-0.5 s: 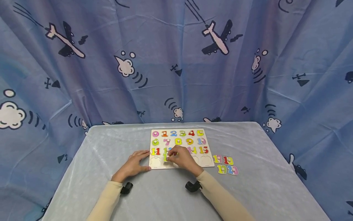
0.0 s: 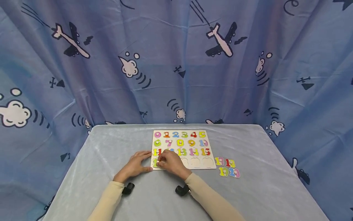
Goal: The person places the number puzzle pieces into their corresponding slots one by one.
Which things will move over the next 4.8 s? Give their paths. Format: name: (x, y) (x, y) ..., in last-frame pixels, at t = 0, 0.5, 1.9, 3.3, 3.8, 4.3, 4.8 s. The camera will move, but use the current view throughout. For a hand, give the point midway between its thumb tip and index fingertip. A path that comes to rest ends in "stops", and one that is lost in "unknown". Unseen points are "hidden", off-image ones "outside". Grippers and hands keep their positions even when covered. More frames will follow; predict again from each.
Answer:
yellow and pink number 17 piece: (220, 161) (220, 161) (220, 161) (220, 161) (218, 158) (206, 153) (192, 152)
right hand: (164, 163) (163, 162) (220, 151) (227, 160) (226, 157) (214, 154) (199, 153)

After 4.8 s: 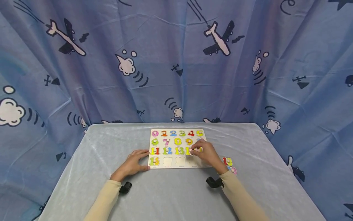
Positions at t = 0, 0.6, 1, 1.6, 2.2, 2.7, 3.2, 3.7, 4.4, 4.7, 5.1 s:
yellow and pink number 17 piece: (190, 151) (176, 159) (169, 162) stops
right hand: (196, 151) (182, 158) (176, 161) (175, 160) (175, 160) (188, 154) (207, 152) (225, 152) (235, 160) stops

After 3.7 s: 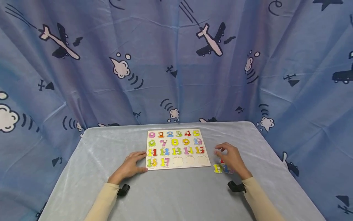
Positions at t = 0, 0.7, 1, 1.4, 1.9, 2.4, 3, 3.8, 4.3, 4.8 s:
red and yellow number 18 piece: (223, 161) (224, 160) (224, 159) (224, 159) (215, 152) (202, 153) (185, 155) (178, 160) stops
right hand: (221, 150) (232, 158) (230, 159) (230, 159) (221, 152) (208, 154) (192, 156) (184, 160) stops

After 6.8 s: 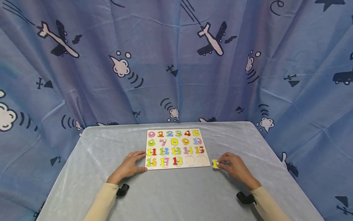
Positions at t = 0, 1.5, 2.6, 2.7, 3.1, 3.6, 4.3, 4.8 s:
yellow and green number 19 piece: (217, 164) (190, 160) stops
blue and pink number 20 piece: (229, 168) (229, 168) (229, 168) (229, 168) (228, 168) (227, 168) (224, 164) (212, 159)
right hand: (223, 164) (196, 159) (206, 158) (210, 158) (224, 162) (231, 167) (232, 165) (219, 160)

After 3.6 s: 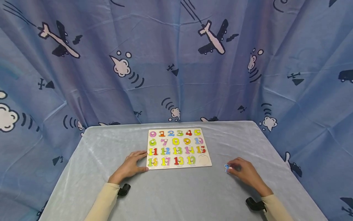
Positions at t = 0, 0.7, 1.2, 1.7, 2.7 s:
blue and pink number 20 piece: (229, 168) (226, 164) (213, 160) (205, 160) (204, 159)
right hand: (233, 167) (233, 165) (220, 160) (213, 160) (210, 160)

